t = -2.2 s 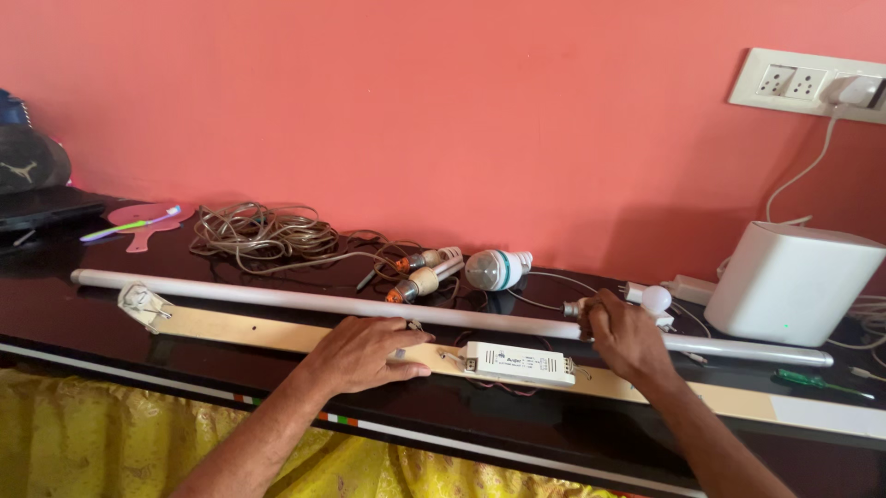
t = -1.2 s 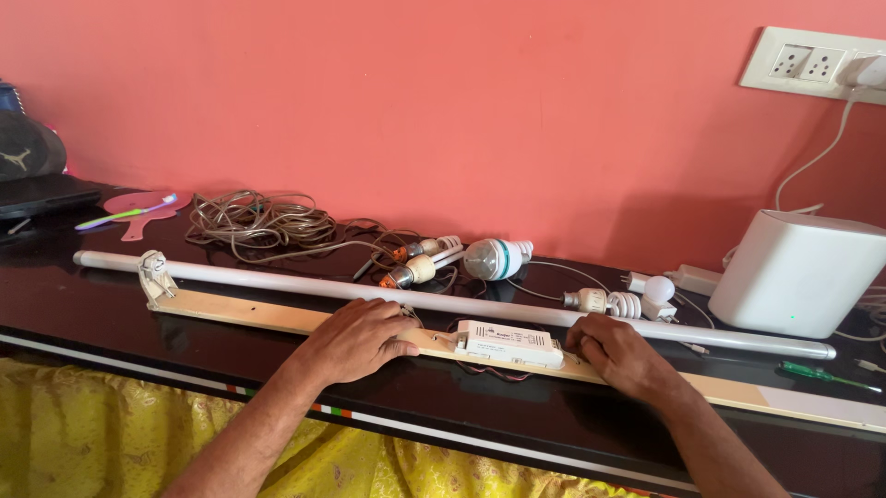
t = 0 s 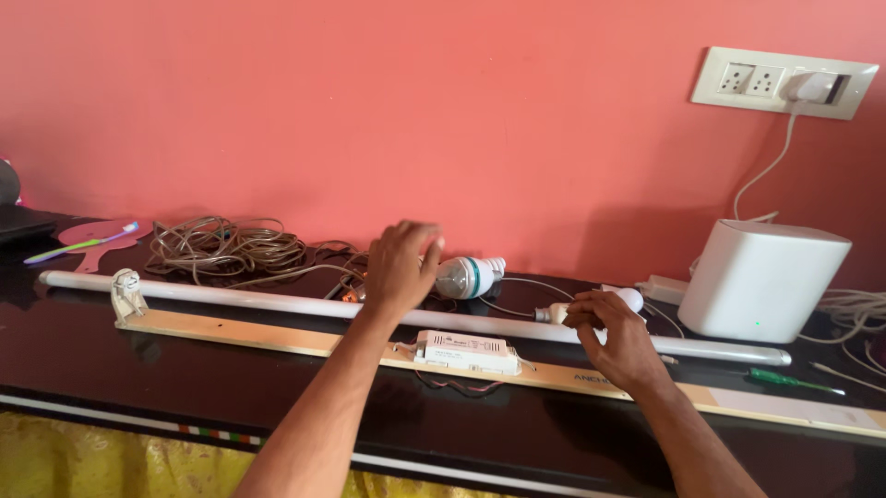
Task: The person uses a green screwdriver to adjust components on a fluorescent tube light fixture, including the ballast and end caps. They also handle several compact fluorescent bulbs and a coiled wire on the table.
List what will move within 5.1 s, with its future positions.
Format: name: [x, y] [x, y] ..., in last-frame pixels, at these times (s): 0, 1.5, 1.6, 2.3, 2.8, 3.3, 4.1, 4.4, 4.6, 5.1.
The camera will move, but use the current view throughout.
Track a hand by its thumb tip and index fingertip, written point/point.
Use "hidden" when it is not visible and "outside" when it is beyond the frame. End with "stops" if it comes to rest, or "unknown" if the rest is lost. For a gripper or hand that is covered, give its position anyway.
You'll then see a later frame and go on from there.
straight-tube CFL bulb in orange holder: [360, 292] [397, 279] [397, 279] [397, 280] [396, 270] [399, 277] [398, 286] [392, 293] stops
round bulb with teal band: [464, 278] [464, 278] [464, 278] [464, 278] [464, 278] [464, 278] [464, 278] [475, 280] [482, 276] [501, 270]
small brown cleaning rag: [581, 318] [555, 266] [554, 268] [552, 274] [550, 276] [549, 276] hidden hidden hidden hidden
left hand: [439, 242]/[435, 231] [407, 307]/[381, 273] [405, 305]/[382, 273] [406, 302]/[386, 272] [407, 287]/[388, 266] [412, 295]/[393, 266] [415, 283]/[402, 255] [470, 287]/[443, 236] [490, 304]/[466, 247] [506, 301]/[490, 253]
right hand: [584, 322]/[574, 311] [549, 271]/[546, 257] [546, 274]/[543, 260] [544, 280]/[539, 269] [543, 282]/[540, 273] [542, 282]/[539, 273] [577, 284]/[577, 283] [581, 279]/[585, 278] [584, 279]/[587, 280] [601, 272]/[612, 277]

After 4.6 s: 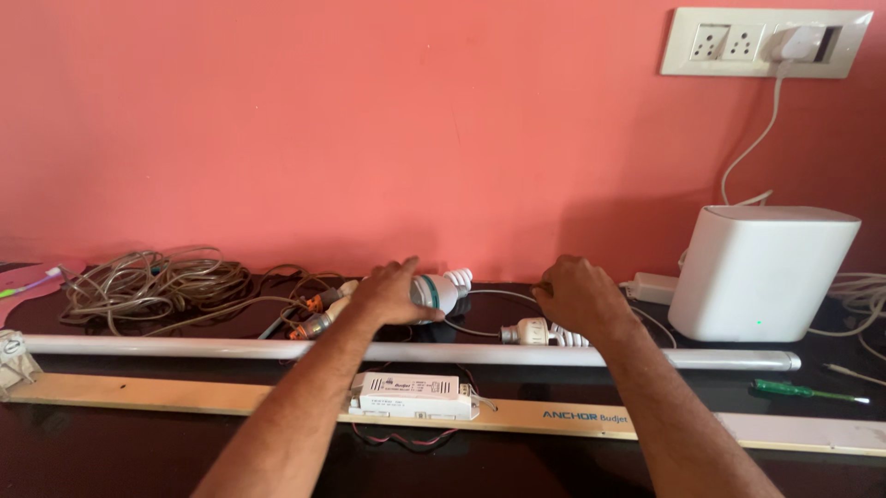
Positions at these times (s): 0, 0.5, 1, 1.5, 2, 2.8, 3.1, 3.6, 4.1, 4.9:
round bulb with teal band: [429, 293] [448, 285] [504, 284] [526, 293] stops
spiral CFL bulb with cream base: [457, 279] [457, 279] [457, 279] [457, 279] [457, 279] [450, 281] [453, 282] [456, 270] [417, 232] [427, 252]
small brown cleaning rag: hidden hidden hidden hidden hidden hidden hidden hidden [518, 274] [543, 240]
left hand: [442, 323]/[415, 260] [459, 319]/[441, 265] [510, 315]/[491, 271] [532, 321]/[516, 281] [555, 286]/[527, 274] [454, 297]/[439, 272] [451, 300]/[441, 278] [454, 285]/[445, 272] [424, 235]/[433, 227] [460, 266]/[461, 248]
right hand: [538, 289]/[543, 290] [557, 280]/[570, 285] [569, 281]/[584, 283] [576, 283]/[591, 288] [572, 286]/[583, 290] [557, 289]/[575, 295] [555, 289]/[571, 294] [549, 288]/[563, 294] [517, 260]/[500, 252] [524, 244]/[529, 216]

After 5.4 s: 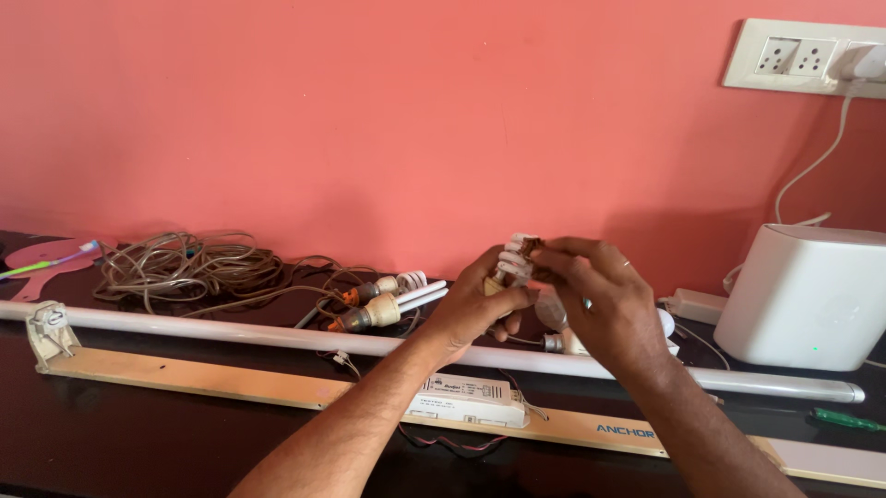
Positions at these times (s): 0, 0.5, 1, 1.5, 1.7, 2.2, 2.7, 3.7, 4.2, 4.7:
small brown cleaning rag: [540, 257] [542, 280] [558, 290] [563, 285] [562, 286] [563, 285] [562, 284] [613, 275] [596, 287] [555, 272]
left hand: [529, 296]/[531, 264] [530, 303]/[541, 267] [527, 309]/[543, 281] [526, 310]/[540, 285] [526, 312]/[540, 286] [524, 311]/[540, 284] [523, 318]/[539, 277] [523, 309]/[540, 254] [523, 299]/[537, 270] [527, 295]/[532, 259]
right hand: [553, 277]/[545, 258] [548, 304]/[534, 266] [555, 298]/[547, 266] [558, 301]/[547, 271] [561, 302]/[544, 272] [562, 299]/[544, 272] [556, 305]/[543, 274] [596, 258]/[611, 247] [576, 274]/[589, 254] [549, 297]/[528, 267]

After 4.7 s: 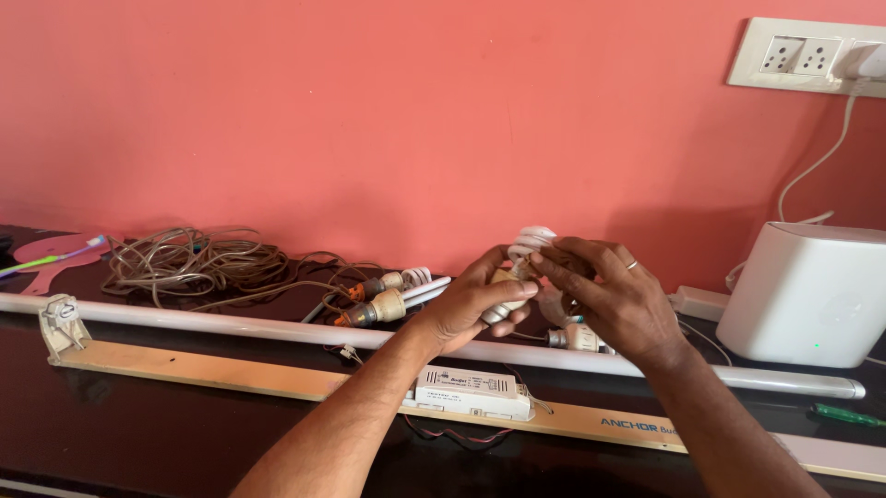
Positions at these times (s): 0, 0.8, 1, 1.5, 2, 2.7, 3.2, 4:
spiral CFL bulb with cream base: [518, 270] [518, 272] [516, 272] [516, 271] [507, 254] [509, 250] [508, 249] [507, 258]
small brown cleaning rag: [559, 266] [560, 272] [557, 258] [558, 253] [581, 249] [524, 276] [509, 293] [538, 261]
left hand: [532, 289]/[537, 254] [527, 276]/[535, 275] [519, 266]/[534, 267] [533, 290]/[535, 251] [509, 252]/[518, 249] [500, 241]/[519, 255] [502, 243]/[513, 243] [507, 249]/[519, 247]
right hand: [554, 291]/[532, 261] [565, 274]/[544, 237] [559, 274]/[541, 236] [575, 272]/[551, 232] [604, 236]/[570, 233] [529, 289]/[515, 275] [522, 316]/[499, 302] [550, 281]/[542, 259]

